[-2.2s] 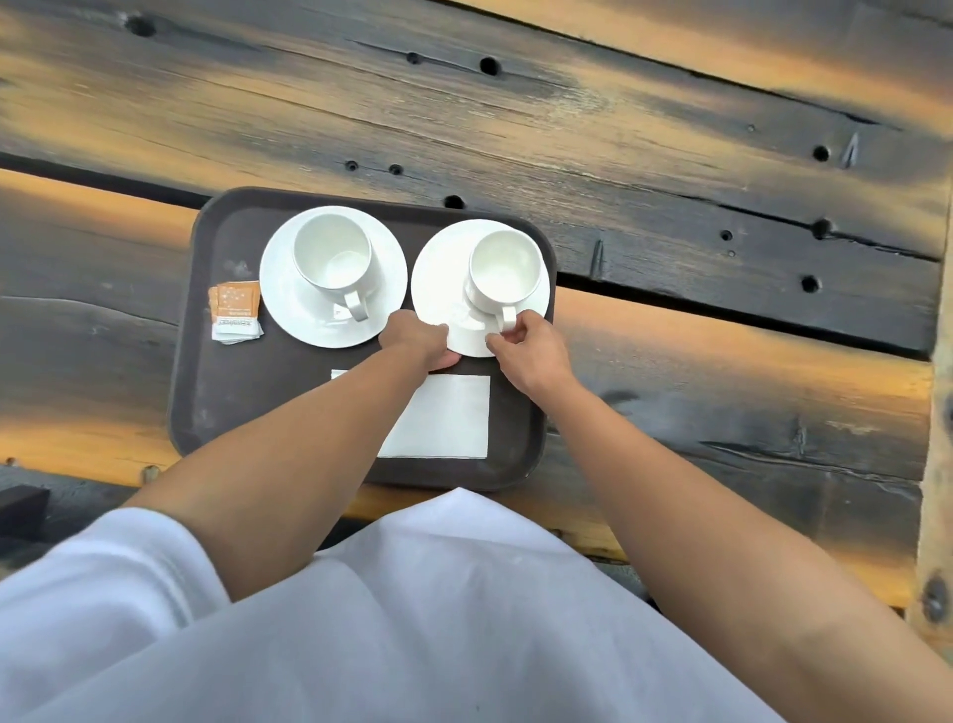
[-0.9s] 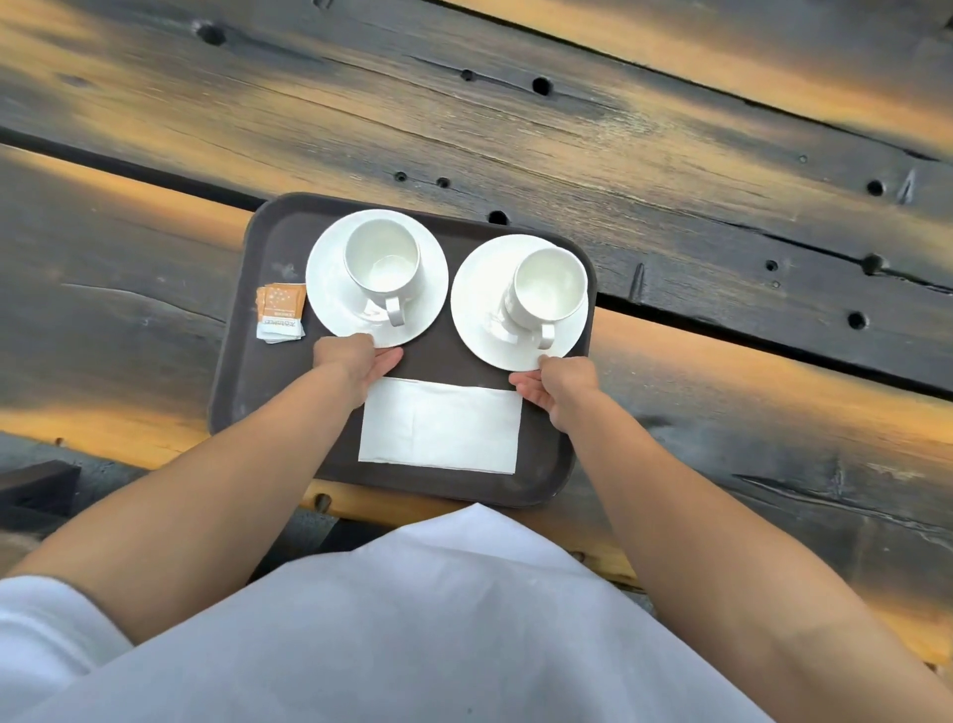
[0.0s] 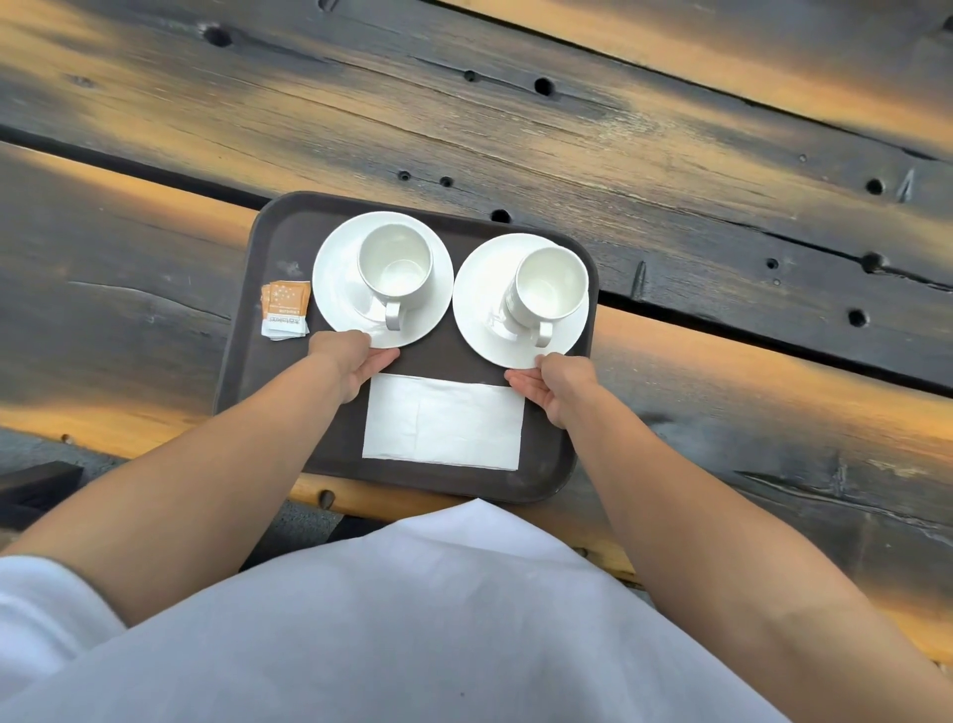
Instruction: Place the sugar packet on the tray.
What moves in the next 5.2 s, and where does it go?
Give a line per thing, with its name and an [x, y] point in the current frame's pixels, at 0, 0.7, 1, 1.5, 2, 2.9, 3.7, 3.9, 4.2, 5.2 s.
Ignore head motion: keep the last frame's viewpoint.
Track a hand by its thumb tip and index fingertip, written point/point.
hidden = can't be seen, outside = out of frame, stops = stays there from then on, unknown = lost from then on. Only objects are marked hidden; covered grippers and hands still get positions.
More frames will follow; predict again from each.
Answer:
white mug: [396, 267] [396, 266] [396, 264] [399, 262] [391, 262] [376, 264] stops
left hand: [370, 348]/[369, 334] [369, 347]/[373, 345] [377, 343]/[374, 354] [410, 324]/[402, 313] [394, 292]/[404, 312] [382, 294]/[389, 319] [381, 293]/[389, 321] [381, 293]/[390, 321] [379, 291]/[382, 316] [371, 428]/[353, 422]
right hand: [538, 368]/[529, 366] [538, 372]/[531, 368] [551, 367]/[541, 375] [535, 343]/[546, 332] [541, 313]/[517, 333] [541, 313]/[519, 338] [529, 310]/[505, 337] [531, 311]/[506, 337] [534, 311]/[517, 328] [534, 453]/[541, 430]

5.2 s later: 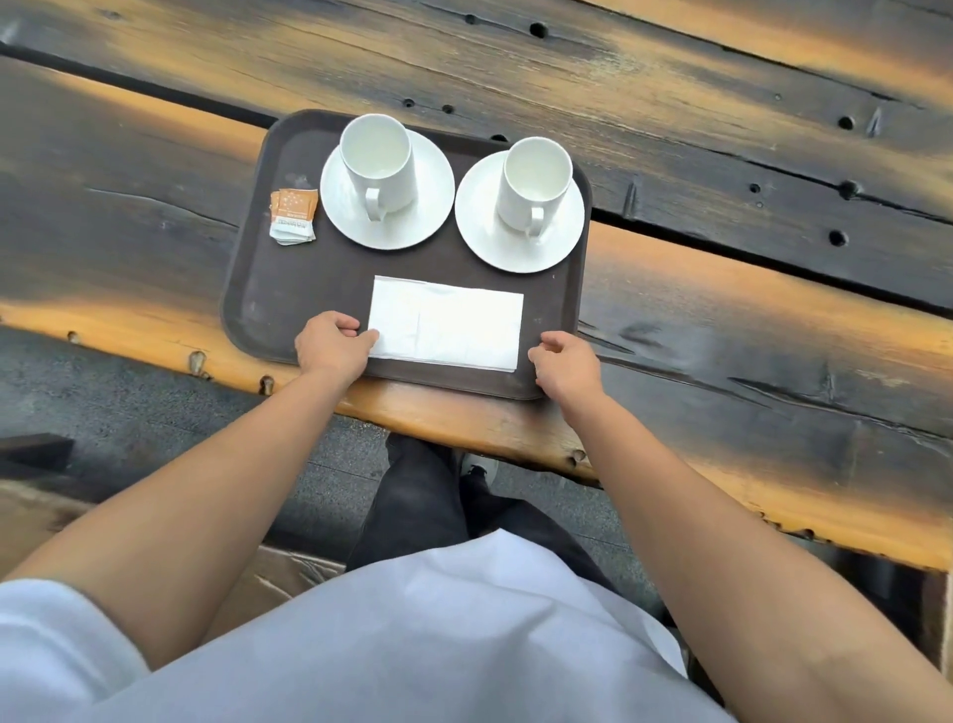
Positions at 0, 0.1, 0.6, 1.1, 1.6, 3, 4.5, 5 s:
white paper napkin: [445, 323] [445, 323] [449, 323] [452, 323] [444, 319] [448, 328] [430, 306] [434, 306]
left hand: [374, 327]/[356, 325] [376, 330]/[357, 326] [383, 332]/[375, 329] [385, 322]/[372, 319] [369, 319]/[372, 313] [391, 276]/[394, 279] [374, 280]/[372, 286] [353, 291]/[348, 297]
right hand: [532, 352]/[539, 337] [529, 351]/[536, 341] [505, 351]/[521, 354] [516, 353]/[526, 352] [500, 344]/[506, 337] [528, 302]/[521, 305] [501, 307]/[500, 300] [525, 313]/[520, 305]

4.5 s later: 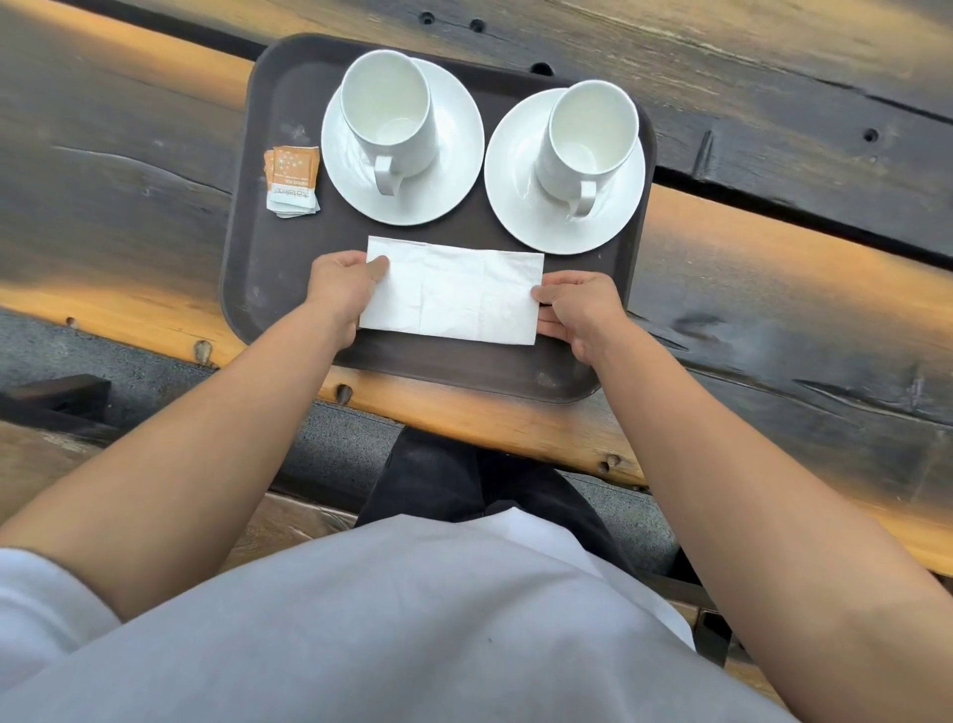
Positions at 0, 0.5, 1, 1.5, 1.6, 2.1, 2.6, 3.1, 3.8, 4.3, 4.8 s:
left hand: [388, 261]/[386, 270] [365, 277]/[360, 284] [301, 268]/[298, 265] [253, 190]/[246, 195] [251, 179]/[253, 187] [261, 157]/[259, 142] [270, 194]/[267, 177] [280, 236]/[286, 233] [280, 181]/[251, 180] [292, 178]/[273, 184] [271, 191]/[273, 182]
right hand: [535, 295]/[534, 285] [563, 305]/[557, 291] [470, 301]/[449, 302] [284, 218]/[308, 206] [277, 203]/[287, 205] [292, 172]/[290, 171] [288, 171]/[293, 163] [288, 142]/[288, 140] [307, 168]/[314, 173] [285, 187]/[293, 194] [289, 186]/[281, 187]

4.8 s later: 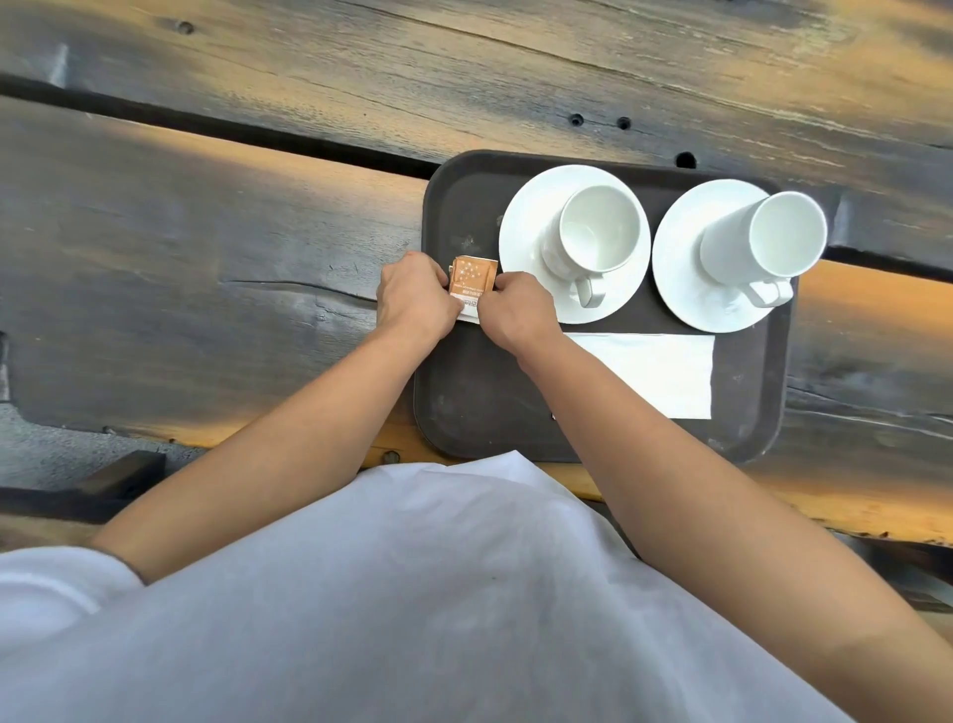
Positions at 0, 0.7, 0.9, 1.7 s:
left hand: [452, 302]/[451, 292] [442, 287]/[449, 285] [436, 281]/[439, 277] [445, 282]/[472, 256]
right hand: [493, 305]/[485, 308] [486, 290]/[479, 289] [500, 306]/[495, 291] [482, 317]/[454, 299]

